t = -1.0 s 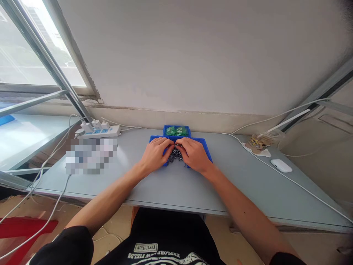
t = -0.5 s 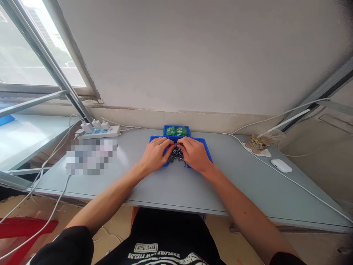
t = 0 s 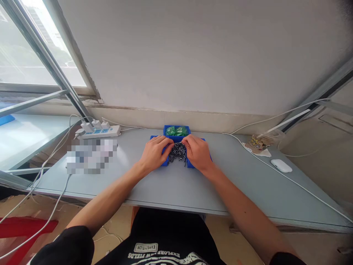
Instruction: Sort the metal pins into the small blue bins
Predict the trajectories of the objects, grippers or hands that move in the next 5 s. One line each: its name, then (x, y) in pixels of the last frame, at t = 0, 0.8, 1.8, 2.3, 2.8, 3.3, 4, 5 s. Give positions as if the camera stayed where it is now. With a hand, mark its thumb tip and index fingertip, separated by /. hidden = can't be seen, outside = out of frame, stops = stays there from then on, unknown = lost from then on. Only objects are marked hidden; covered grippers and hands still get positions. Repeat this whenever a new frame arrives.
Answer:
left hand: (173, 144)/(173, 146) (180, 159)/(180, 159) (178, 149)/(178, 149) (175, 146)/(174, 147) stops
right hand: (183, 140)/(183, 146) (200, 132)/(194, 135) (181, 144)/(179, 148) (179, 146)/(174, 148) (178, 147)/(176, 148) stops

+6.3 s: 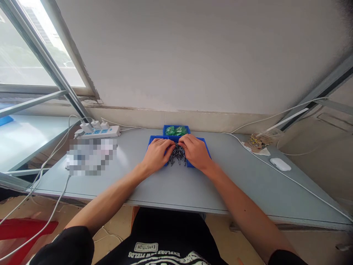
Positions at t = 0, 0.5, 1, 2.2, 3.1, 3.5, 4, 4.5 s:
dark metal pin: (176, 144) (177, 144) (177, 144) (179, 143) (205, 138) hidden hidden hidden
left hand: (174, 146)/(175, 147) (174, 146)/(175, 148) (173, 145)/(173, 147) (174, 146)/(174, 148) (171, 165)/(178, 164) (174, 164)/(176, 167) (180, 166)/(179, 168) (174, 146)/(174, 147)
right hand: (180, 142)/(179, 146) (180, 141)/(180, 146) (180, 142)/(179, 146) (184, 139)/(186, 147) (201, 130)/(200, 139) (195, 132)/(194, 141) (194, 133)/(194, 142) (178, 147)/(176, 149)

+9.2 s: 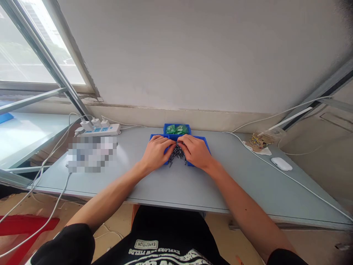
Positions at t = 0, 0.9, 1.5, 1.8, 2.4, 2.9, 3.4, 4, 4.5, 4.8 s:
dark metal pin: (177, 143) (178, 142) (178, 142) (178, 142) (193, 134) (208, 136) hidden hidden hidden hidden
left hand: (175, 145)/(176, 146) (175, 145)/(175, 147) (175, 144)/(175, 146) (174, 144)/(175, 146) (176, 149)/(176, 151) (172, 164)/(176, 161) (169, 167)/(172, 163) (170, 167)/(173, 163) (170, 165)/(174, 165) (175, 160)/(181, 162)
right hand: (180, 143)/(177, 144) (181, 141)/(181, 145) (182, 141)/(180, 141) (182, 142)/(179, 143) (195, 131)/(193, 136) (205, 128)/(199, 132) (199, 130)/(194, 135) (194, 132)/(191, 136) stops

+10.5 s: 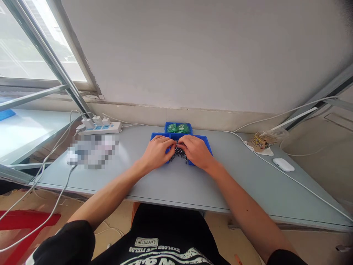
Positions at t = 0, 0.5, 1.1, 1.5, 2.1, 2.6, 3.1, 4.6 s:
left hand: (174, 145)/(176, 147) (174, 145)/(176, 148) (170, 141)/(171, 143) (161, 139)/(162, 140) (172, 144)/(176, 141) (160, 140)/(166, 142) (158, 143)/(161, 145) (173, 146)/(175, 146)
right hand: (178, 145)/(178, 146) (178, 145)/(178, 147) (177, 147)/(175, 144) (176, 158)/(175, 160) (176, 159)/(175, 163) (178, 159)/(176, 163) (178, 160)/(176, 163) (175, 146)/(174, 141)

